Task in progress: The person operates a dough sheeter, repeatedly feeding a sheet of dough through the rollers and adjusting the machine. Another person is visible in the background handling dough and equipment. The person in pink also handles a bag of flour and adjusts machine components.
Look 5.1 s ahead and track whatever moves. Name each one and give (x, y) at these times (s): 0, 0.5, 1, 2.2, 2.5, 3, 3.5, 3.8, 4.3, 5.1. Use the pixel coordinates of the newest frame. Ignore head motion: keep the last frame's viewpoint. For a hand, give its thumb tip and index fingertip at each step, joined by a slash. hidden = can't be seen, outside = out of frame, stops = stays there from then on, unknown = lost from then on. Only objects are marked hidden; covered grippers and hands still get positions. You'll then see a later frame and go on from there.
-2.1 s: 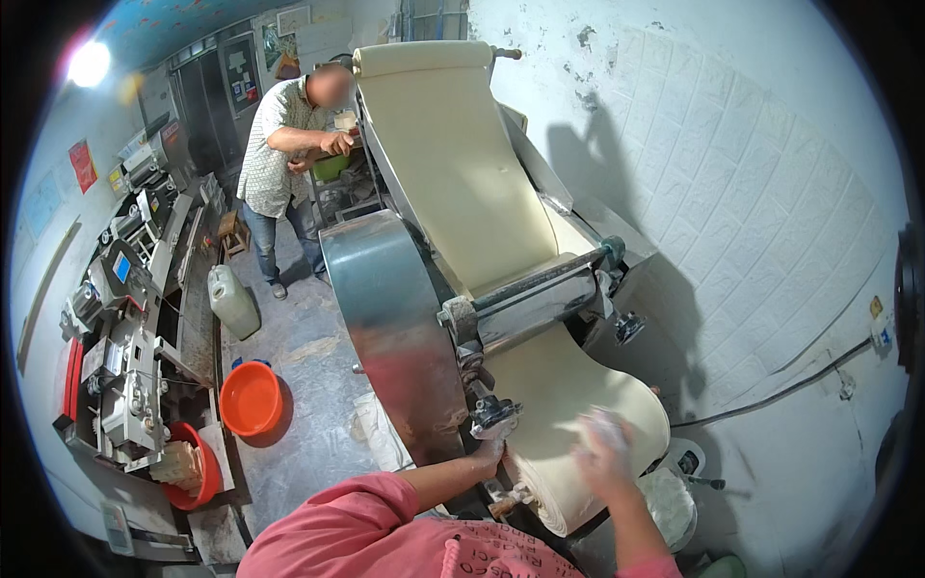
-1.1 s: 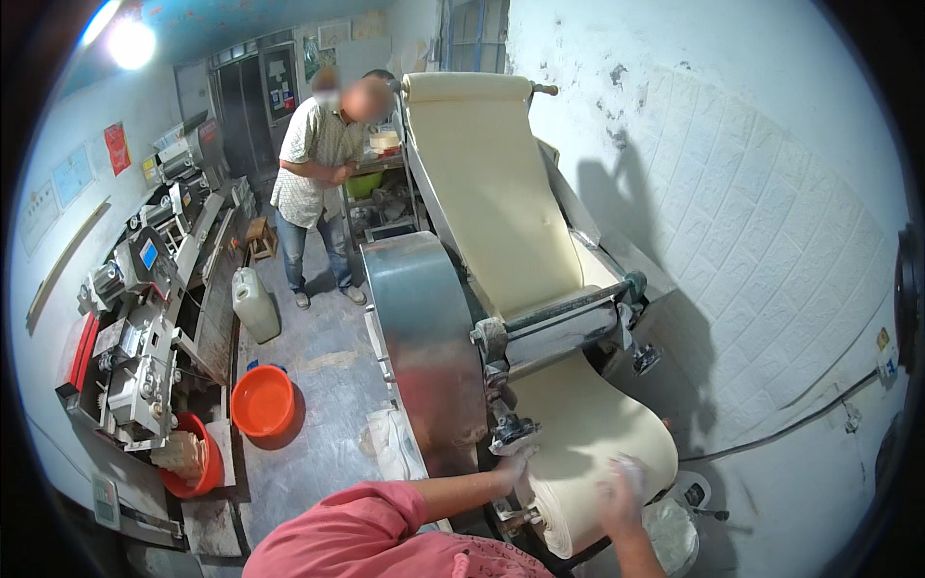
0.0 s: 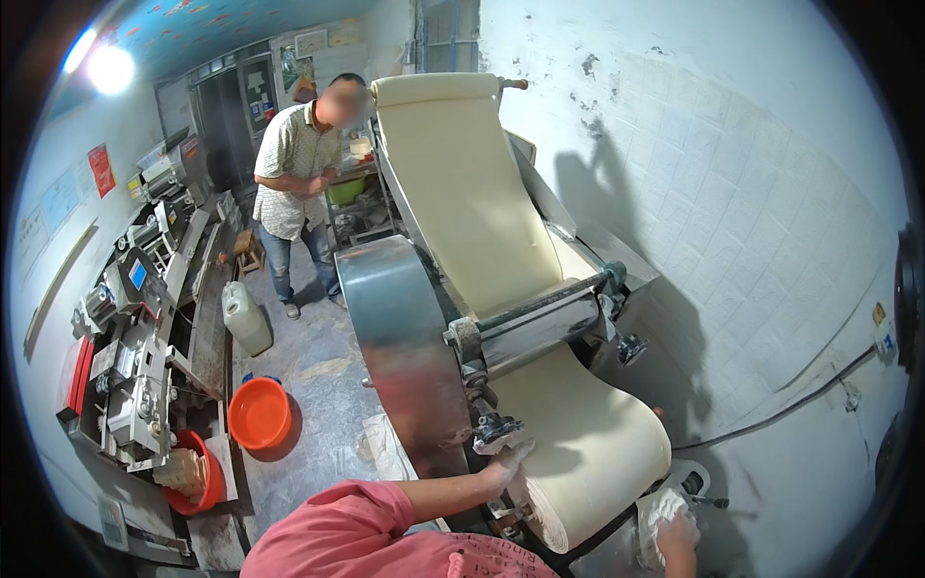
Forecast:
left hand: (527, 441)/(528, 439) (505, 442)/(517, 447) (514, 452)/(520, 455) (523, 446)/(526, 446) (518, 439)/(519, 437) (529, 441)/(531, 439) (512, 438)/(520, 439) stops
right hand: (663, 523)/(681, 513) (652, 472)/(652, 473) (582, 416)/(601, 397) (552, 447)/(565, 428) (567, 429)/(580, 411) (670, 502)/(671, 496) (654, 534)/(653, 534) (594, 470)/(605, 452) (530, 463)/(543, 453) (534, 475)/(544, 448)

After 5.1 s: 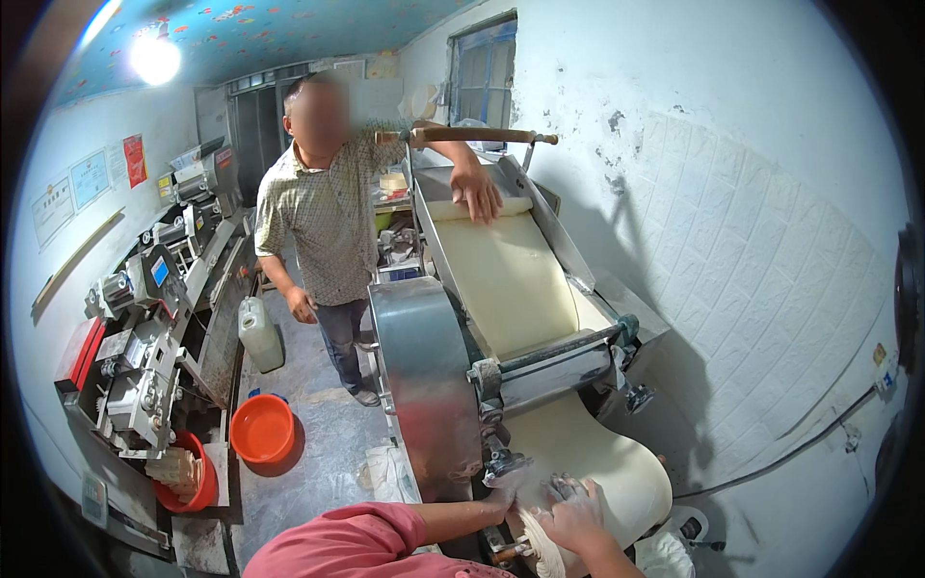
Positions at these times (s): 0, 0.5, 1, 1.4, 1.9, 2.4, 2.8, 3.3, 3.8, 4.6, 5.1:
left hand: (522, 478)/(526, 481) (511, 476)/(516, 476) (520, 480)/(524, 480) (528, 479)/(530, 476) (535, 491)/(527, 501) (506, 482)/(514, 489) (524, 479)/(530, 479) (524, 482)/(528, 488) (527, 475)/(534, 473) (511, 479)/(526, 484) (524, 477)/(526, 478)
right hand: (538, 513)/(549, 488) (642, 508)/(648, 504) (640, 577)/(640, 565) outside/(645, 573) (577, 491)/(593, 475) (547, 497)/(557, 477) (591, 471)/(601, 454) (667, 539)/(672, 532) (671, 569)/(676, 564) (540, 507)/(558, 497) (589, 478)/(600, 460)

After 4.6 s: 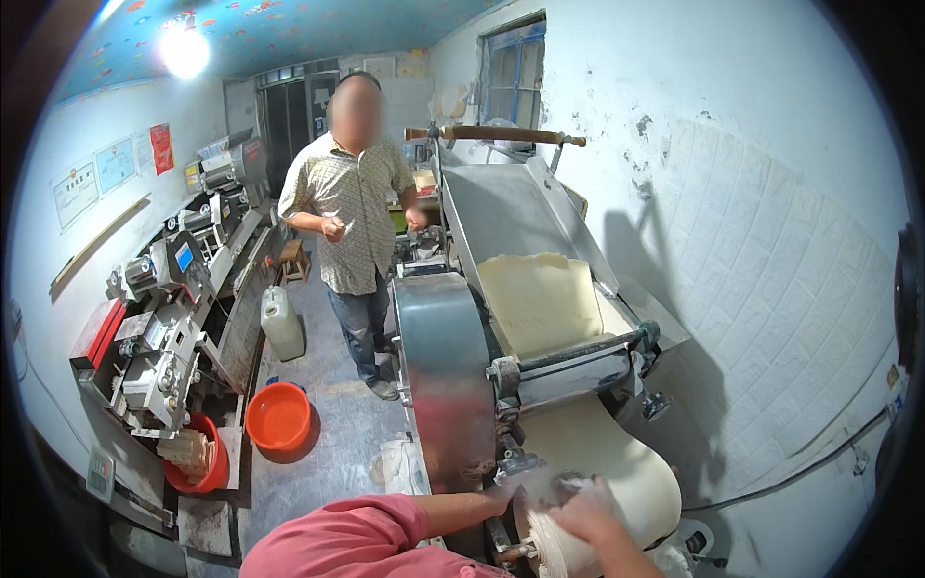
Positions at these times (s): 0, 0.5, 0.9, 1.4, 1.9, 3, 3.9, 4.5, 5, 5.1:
left hand: (524, 478)/(538, 485) (537, 478)/(540, 479) (540, 479)/(542, 486) (537, 477)/(539, 477) (543, 480)/(543, 483) (531, 477)/(537, 482) (551, 487)/(549, 497) (541, 478)/(544, 477) (520, 475)/(528, 474) (525, 477)/(522, 469)
right hand: (550, 509)/(569, 500) (602, 482)/(614, 465) (656, 574)/(661, 570) (673, 547)/(674, 542) (608, 469)/(621, 452) (609, 531)/(625, 516) (680, 564)/(690, 558) (589, 534)/(609, 505) (525, 507)/(535, 498) (561, 493)/(573, 500)

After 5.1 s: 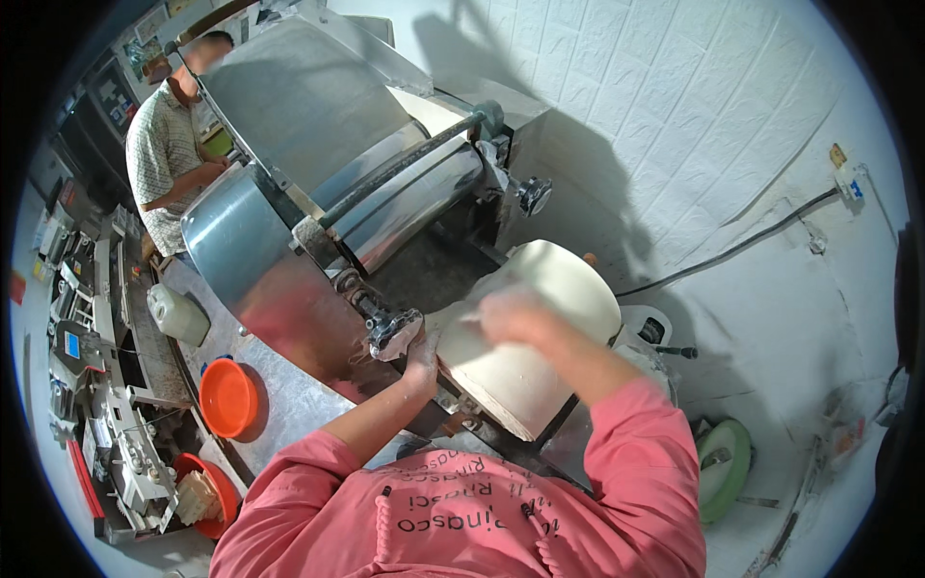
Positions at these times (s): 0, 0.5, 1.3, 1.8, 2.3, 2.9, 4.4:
left hand: (433, 328)/(429, 318) (446, 324)/(455, 323) (432, 321)/(441, 306) (378, 319)/(417, 314) (387, 334)/(432, 303) (365, 318)/(398, 314) (352, 312)/(387, 305)
right hand: (477, 330)/(496, 330) (766, 166)/(781, 149) (742, 214)/(753, 191) (519, 303)/(516, 275) (545, 224)/(550, 172) (521, 173)/(536, 174) (525, 172)/(512, 194)

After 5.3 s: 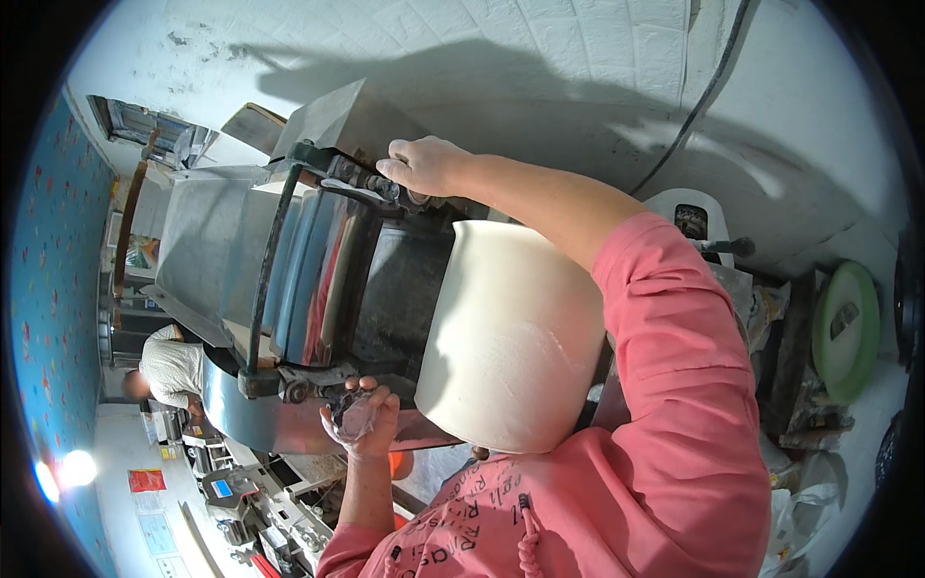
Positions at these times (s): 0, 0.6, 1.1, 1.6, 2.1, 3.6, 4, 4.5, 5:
flour-covered adjustment handwheel: (354, 416) (353, 416) (353, 417) (352, 416) (354, 415) (352, 403) (361, 390) (354, 402) (353, 399)
metal adjustment handwheel with dial: (415, 185) (415, 187) (398, 187) (414, 189) (416, 187) (405, 202) stops
left hand: (322, 412)/(350, 385) (324, 413)/(351, 387) (323, 415)/(349, 387) (321, 412)/(348, 386) (324, 411)/(350, 385) (337, 423)/(328, 371) (353, 364)/(360, 349) (337, 415)/(334, 352) (334, 396)/(346, 351)
right hand: (385, 170)/(399, 159) (389, 168)/(401, 194) (396, 214)/(391, 172) (387, 175)/(402, 183) (391, 168)/(409, 184) (360, 420)/(358, 363) (331, 413)/(375, 377) (357, 410)/(353, 368) (352, 415)/(358, 364)

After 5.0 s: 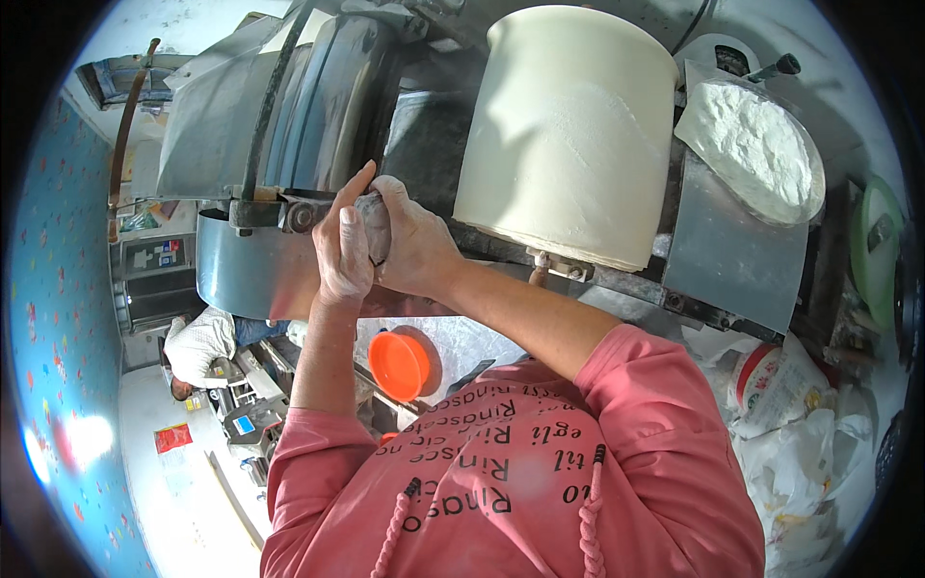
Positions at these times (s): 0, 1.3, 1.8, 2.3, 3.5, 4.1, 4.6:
flour-covered adjustment handwheel: (371, 227) (373, 230) (422, 209) (381, 248) (381, 248) (381, 248) hidden
long brown wooden rolling pin: (123, 131) (123, 131) (160, 80) (116, 259) hidden hidden hidden
metal scoop of flour: (750, 150) (750, 150) (750, 150) (750, 150) (750, 150) (820, 165) (744, 494)
left hand: (346, 208)/(365, 171) (330, 235)/(291, 177) (153, 145)/(143, 145) (109, 169)/(121, 182) (741, 328)/(772, 256) (784, 299)/(789, 226) (748, 127)/(746, 72)
right hand: (370, 257)/(379, 186) (369, 269)/(377, 179) (414, 245)/(416, 182) (373, 302)/(358, 193) (824, 248)/(816, 244) (843, 224)/(836, 200) (717, 524)/(737, 508)

